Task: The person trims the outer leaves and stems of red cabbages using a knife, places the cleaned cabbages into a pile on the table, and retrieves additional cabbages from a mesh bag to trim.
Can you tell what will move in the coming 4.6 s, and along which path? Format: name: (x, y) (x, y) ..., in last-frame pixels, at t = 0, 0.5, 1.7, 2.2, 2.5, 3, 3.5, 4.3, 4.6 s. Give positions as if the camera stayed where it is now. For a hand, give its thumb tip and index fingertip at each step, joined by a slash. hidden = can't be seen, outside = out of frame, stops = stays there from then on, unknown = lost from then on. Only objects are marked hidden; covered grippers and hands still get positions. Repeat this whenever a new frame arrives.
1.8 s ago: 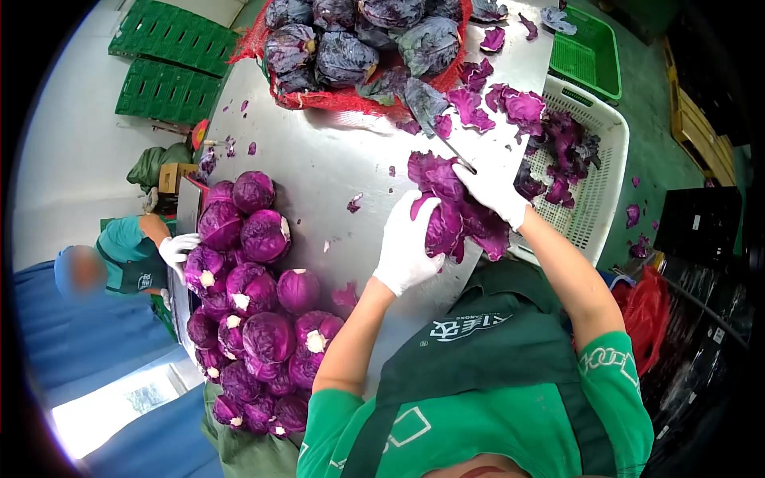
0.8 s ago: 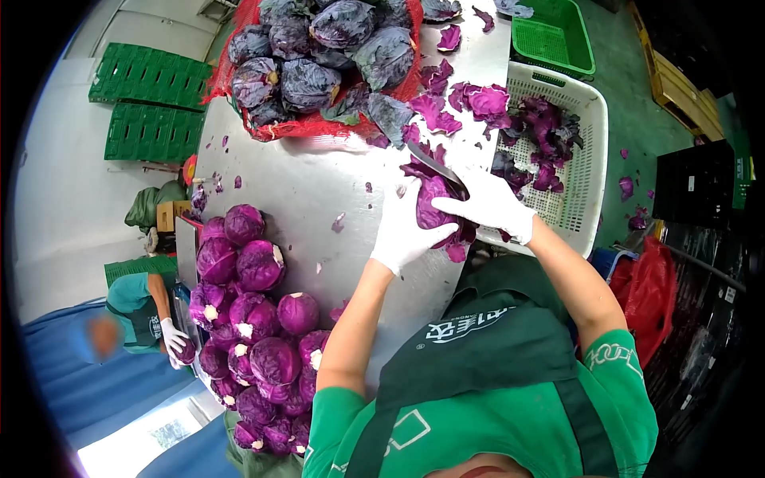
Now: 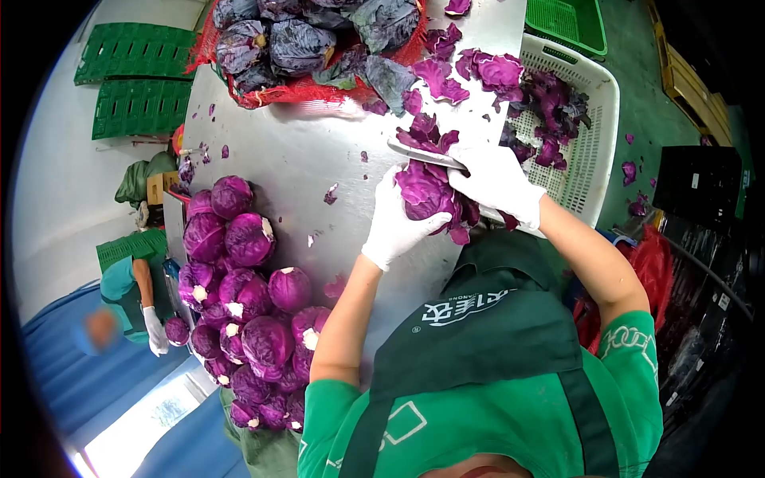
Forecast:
curved knife with wooden handle: (435, 158) (453, 135) (440, 180) (445, 151) (512, 123) (494, 106) (471, 164) (448, 167) (431, 150)
peeled bright purple cabbage: (426, 192) (411, 191) (402, 197) (420, 195) (424, 183) (433, 187) (420, 176) (392, 209) (395, 215)
left hand: (446, 218)/(409, 168) (397, 184)/(386, 171) (416, 211)/(379, 171) (433, 208)/(389, 170) (399, 186)/(399, 156) (396, 189)/(412, 165) (390, 183)/(410, 151) (377, 205)/(421, 174) (385, 209)/(427, 189)
right hand: (451, 175)/(455, 159) (463, 170)/(469, 120) (424, 202)/(429, 170) (465, 163)/(471, 158) (489, 143)/(496, 104) (491, 117)/(495, 115) (444, 185)/(452, 139) (419, 192)/(412, 157) (427, 188)/(419, 170)

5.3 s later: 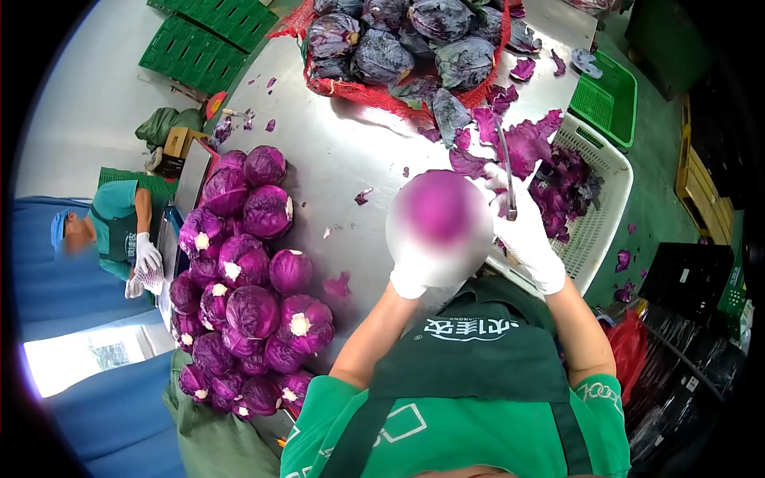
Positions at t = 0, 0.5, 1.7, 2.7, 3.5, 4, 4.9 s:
curved knife with wooden handle: (509, 185) (464, 208) (397, 225) (547, 194) (487, 148) (477, 146) (503, 209)
peeled bright purple cabbage: (440, 212) (408, 217) (188, 276) stops
dark untrimmed red cabbage: (333, 36) (333, 36) (333, 36) (337, 33) (346, 67) (440, 132) (438, 192)
left hand: (463, 234)/(438, 190) (433, 241)/(372, 190) (183, 280)/(166, 266) (334, 36)/(322, 21) (343, 63)/(310, 48) (406, 115)/(406, 109) (448, 212)/(422, 160)
right hand: (471, 216)/(487, 169) (446, 193)/(448, 192) (380, 227)/(379, 228) (551, 168)/(558, 154) (470, 146)/(467, 136) (459, 138)/(464, 116) (488, 199)/(482, 189)

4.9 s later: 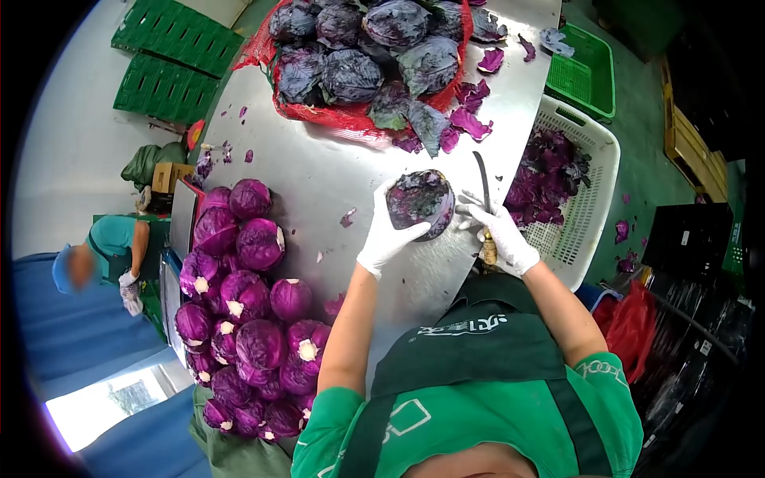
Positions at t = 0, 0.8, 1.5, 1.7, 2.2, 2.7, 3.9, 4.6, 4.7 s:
curved knife with wooden handle: (486, 213) (563, 271) (676, 111) (586, 138) (389, 132) (387, 144) (342, 29) (295, 32) (305, 3)
dark untrimmed red cabbage: (420, 204) (571, 245) hidden hidden hidden hidden hidden hidden hidden
dark untrimmed red cabbage: (293, 24) (293, 24) (293, 24) (293, 24) (293, 24) (293, 24) (320, 37) (297, 61) (309, 66)
red mesh bag of cabbages: (365, 57) (365, 57) (365, 57) (365, 57) (365, 57) (370, 35) (399, 28) stops
left hand: (430, 227)/(397, 178) (553, 214)/(563, 228) (560, 55)/(551, 37) (448, 82)/(437, 66) (302, 96)/(256, 104) (307, 126)/(304, 115) (297, 16)/(298, 27) (258, 81)/(276, 49) (252, 87)/(273, 52)
right hand: (470, 207)/(463, 195) (579, 240)/(560, 233) (668, 87)/(661, 90) (570, 124)/(566, 126) (381, 141)/(373, 121) (395, 147)/(393, 141) (320, 31)/(326, 22) (302, 45)/(269, 41) (305, 19)/(270, 17)

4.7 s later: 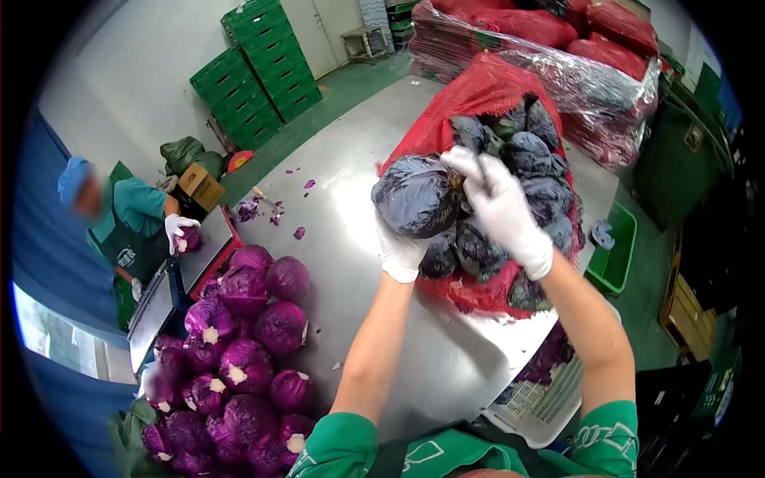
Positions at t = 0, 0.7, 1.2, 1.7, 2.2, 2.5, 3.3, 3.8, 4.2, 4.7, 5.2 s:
curved knife with wooden handle: (480, 167) (580, 406) hidden (638, 282) (553, 313) (523, 298) (506, 328) (543, 329) (558, 332) (558, 343) (518, 338)
dark untrimmed red cabbage: (417, 197) (556, 384) hidden hidden hidden hidden hidden hidden hidden hidden hidden
dark untrimmed red cabbage: (545, 198) (545, 198) (545, 198) (545, 198) (545, 198) (545, 198) (545, 198) (543, 197) (540, 200) (517, 317) (491, 350)
red mesh bag of cabbages: (493, 185) (493, 185) (493, 185) (493, 185) (480, 191) (475, 185) (475, 196) stops
left hand: (372, 198)/(404, 173) (557, 355)/(568, 356) (738, 188)/(722, 182) (634, 256)/(628, 231) (383, 220)/(379, 194) (356, 228)/(353, 201) (483, 240)/(475, 219) (538, 216)/(538, 181) (549, 224)/(550, 175) (524, 344)/(509, 294) (498, 372)/(491, 329)
right hand: (470, 181)/(446, 159) (578, 398)/(574, 377) unknown

